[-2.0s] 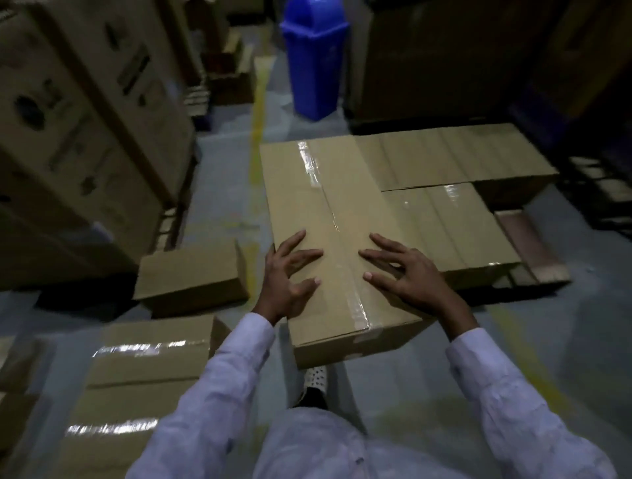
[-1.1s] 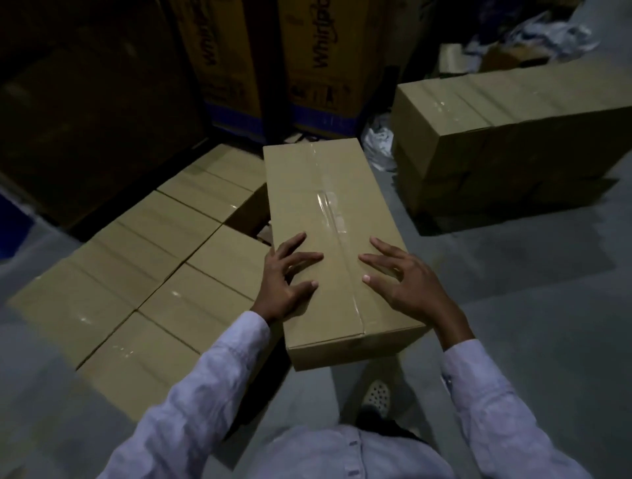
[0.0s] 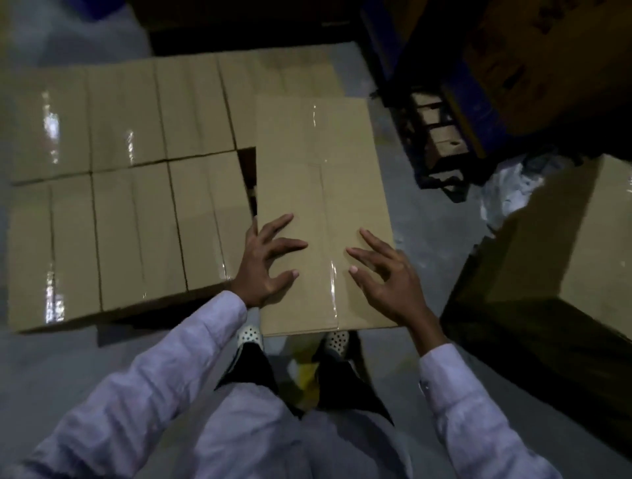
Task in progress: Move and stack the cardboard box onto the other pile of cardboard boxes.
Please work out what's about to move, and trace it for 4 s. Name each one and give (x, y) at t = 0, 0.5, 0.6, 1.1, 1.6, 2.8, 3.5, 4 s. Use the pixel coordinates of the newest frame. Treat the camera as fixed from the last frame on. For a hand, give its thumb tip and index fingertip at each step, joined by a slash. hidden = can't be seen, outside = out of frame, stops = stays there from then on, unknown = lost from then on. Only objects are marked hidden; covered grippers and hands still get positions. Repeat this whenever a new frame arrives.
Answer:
long taped brown cardboard box: (324, 209) (305, 213) (302, 216) (286, 220) (286, 219) (279, 206) (277, 198) (277, 200)
left hand: (300, 266)/(304, 241) (298, 256)/(295, 242) (296, 258)/(293, 243) (266, 270)/(270, 265) (264, 283)/(271, 286) (249, 288)/(252, 281) (249, 285)/(251, 282) (254, 282)/(257, 277)
right hand: (352, 265)/(349, 247) (330, 248)/(323, 240) (326, 249)/(319, 241) (312, 264)/(301, 247) (322, 267)/(325, 251) (310, 250)/(326, 236) (310, 251)/(329, 233) (312, 250)/(329, 232)

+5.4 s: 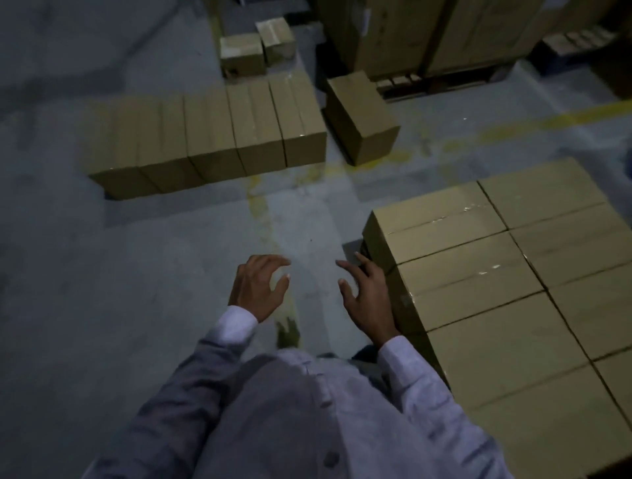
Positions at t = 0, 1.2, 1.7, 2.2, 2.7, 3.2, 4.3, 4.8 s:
long taped brown cardboard box: (360, 114) (360, 114) (360, 114) (360, 114) (359, 113) (387, 64) outside (568, 44)
left hand: (286, 270)/(287, 259) (303, 65)/(299, 55) (361, 42)/(359, 34) (374, 89)/(368, 81) (361, 128)/(360, 120) (379, 53)/(379, 53) outside (527, 41)/(540, 39)
right hand: (342, 277)/(340, 258) (351, 64)/(350, 56) (396, 36)/(397, 32) (385, 79)/(384, 77) (376, 123)/(374, 119) (402, 50)/(399, 47) outside (552, 52)/(570, 48)

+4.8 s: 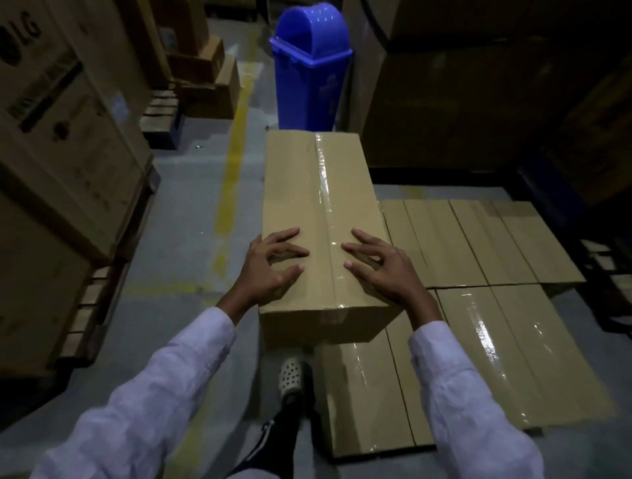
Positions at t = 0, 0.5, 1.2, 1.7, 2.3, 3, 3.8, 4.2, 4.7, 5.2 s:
long taped brown cardboard box: (324, 225) (339, 186) (344, 201) (345, 201) (349, 209) (350, 212) (350, 212) (337, 232) stops
left hand: (303, 263)/(306, 248) (337, 219)/(331, 208) (324, 248)/(318, 256) (325, 250)/(317, 252) (327, 261)/(318, 264) (328, 264)/(319, 267) (329, 265)/(320, 267) (324, 276)/(318, 280) (297, 419)/(294, 419) outside
right hand: (347, 257)/(346, 237) (354, 210)/(354, 200) (380, 246)/(385, 247) (383, 245)/(386, 249) (391, 260)/(391, 259) (395, 267)/(394, 261) (389, 268)/(398, 264) (373, 292)/(382, 281) (340, 393)/(339, 370) outside

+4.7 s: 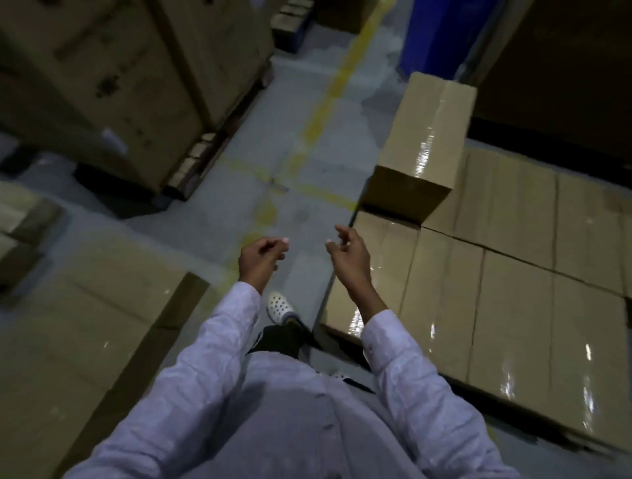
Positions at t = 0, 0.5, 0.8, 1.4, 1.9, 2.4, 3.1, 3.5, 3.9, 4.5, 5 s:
long taped brown cardboard box: (128, 286) (128, 286) (128, 286) (128, 286) (128, 286) (120, 278) (127, 271) (137, 270) (125, 243) (69, 204) (212, 259)
left hand: (286, 239)/(285, 241) (30, 436)/(28, 436) outside outside (114, 320)/(90, 308) (153, 324)/(120, 302) (152, 301)/(127, 292) (151, 294)/(139, 288) (121, 271)/(114, 260) (3, 284)/(12, 251) (130, 365)/(156, 316)
right hand: (326, 238)/(334, 224) (91, 362)/(88, 338) outside outside (95, 296)/(92, 284) (147, 295)/(142, 285) (161, 282)/(153, 271) (158, 278)/(149, 269) (137, 254)/(134, 243) (53, 261)/(61, 233) (199, 355)/(219, 314)

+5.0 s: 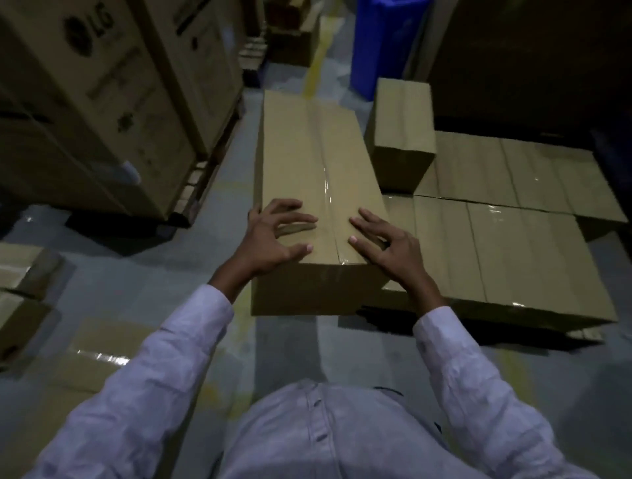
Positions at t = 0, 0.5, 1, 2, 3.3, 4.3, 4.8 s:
long taped brown cardboard box: (321, 193) (504, 218) (551, 169) (482, 148) (470, 127) stops
left hand: (312, 243)/(314, 216) (484, 246)/(487, 226) (518, 207)/(521, 193) (433, 172)/(435, 146) (441, 165)/(430, 150) (437, 161)/(426, 152) (433, 152)/(420, 171)
right hand: (353, 232)/(354, 209) (525, 252)/(522, 236) (558, 209)/(560, 199) (476, 198)/(478, 180) (460, 174)/(455, 156) (457, 170)/(453, 152) (492, 163)/(502, 170)

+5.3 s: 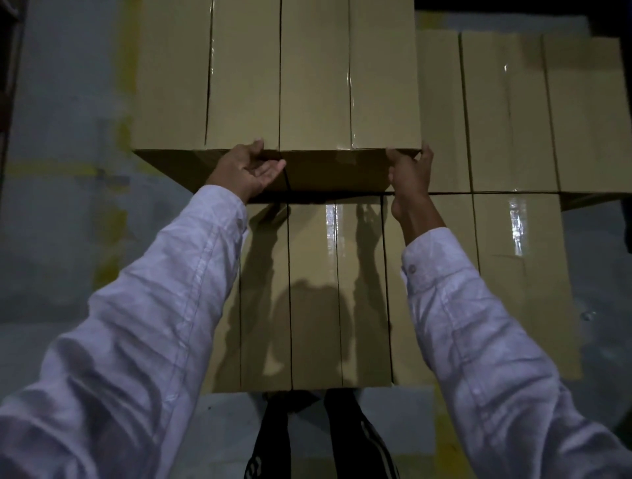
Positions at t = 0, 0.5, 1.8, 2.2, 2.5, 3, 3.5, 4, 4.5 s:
long taped brown cardboard box: (350, 69) (349, 62) (347, 54) (346, 54) (347, 65) (347, 74) (350, 79) (351, 80) (352, 71)
left hand: (267, 144)/(268, 146) (256, 142)/(256, 156) (180, 151)/(138, 149) (249, 163)/(224, 136) (269, 162)/(273, 118) (280, 166)/(277, 123) (279, 168)/(285, 131) (267, 169)/(278, 123) (290, 165)/(285, 122)
right hand: (384, 147)/(418, 139) (385, 155)/(419, 142) (389, 143)/(416, 141) (363, 156)/(398, 129) (371, 158)/(400, 131) (374, 159)/(401, 128) (388, 145)/(403, 127) (391, 145)/(403, 125) (391, 147)/(390, 123)

